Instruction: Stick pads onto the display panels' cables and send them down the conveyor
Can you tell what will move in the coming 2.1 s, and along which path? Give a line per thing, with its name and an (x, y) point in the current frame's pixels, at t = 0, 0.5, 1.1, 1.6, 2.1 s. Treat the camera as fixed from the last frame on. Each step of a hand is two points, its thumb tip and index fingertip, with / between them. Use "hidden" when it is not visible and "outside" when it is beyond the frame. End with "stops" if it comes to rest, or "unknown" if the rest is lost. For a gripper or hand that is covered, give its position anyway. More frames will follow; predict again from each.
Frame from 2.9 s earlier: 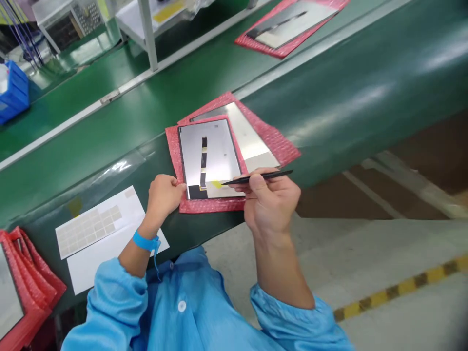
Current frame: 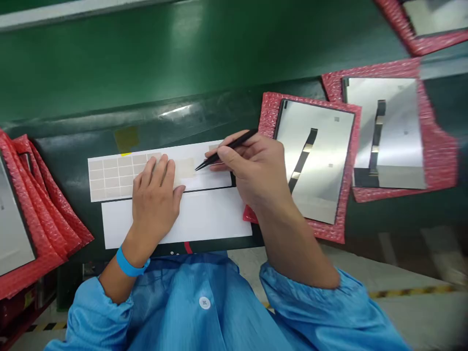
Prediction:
black tweezers: (227, 149) (225, 146) (219, 148) (396, 158) (383, 164)
display panel on red bubble wrap: (313, 162) (313, 162) (313, 162) (313, 162) (334, 138)
grey adhesive pad: (186, 173) (186, 173) (188, 175) (322, 186) (315, 189)
left hand: (178, 183)/(171, 161) (183, 186)/(177, 162) (183, 187)/(179, 163) (229, 195)/(242, 177) (285, 201)/(298, 186)
right hand: (211, 148)/(219, 148) (209, 144)/(219, 146) (202, 147)/(214, 148) (377, 155)/(375, 161) (354, 160)/(367, 164)

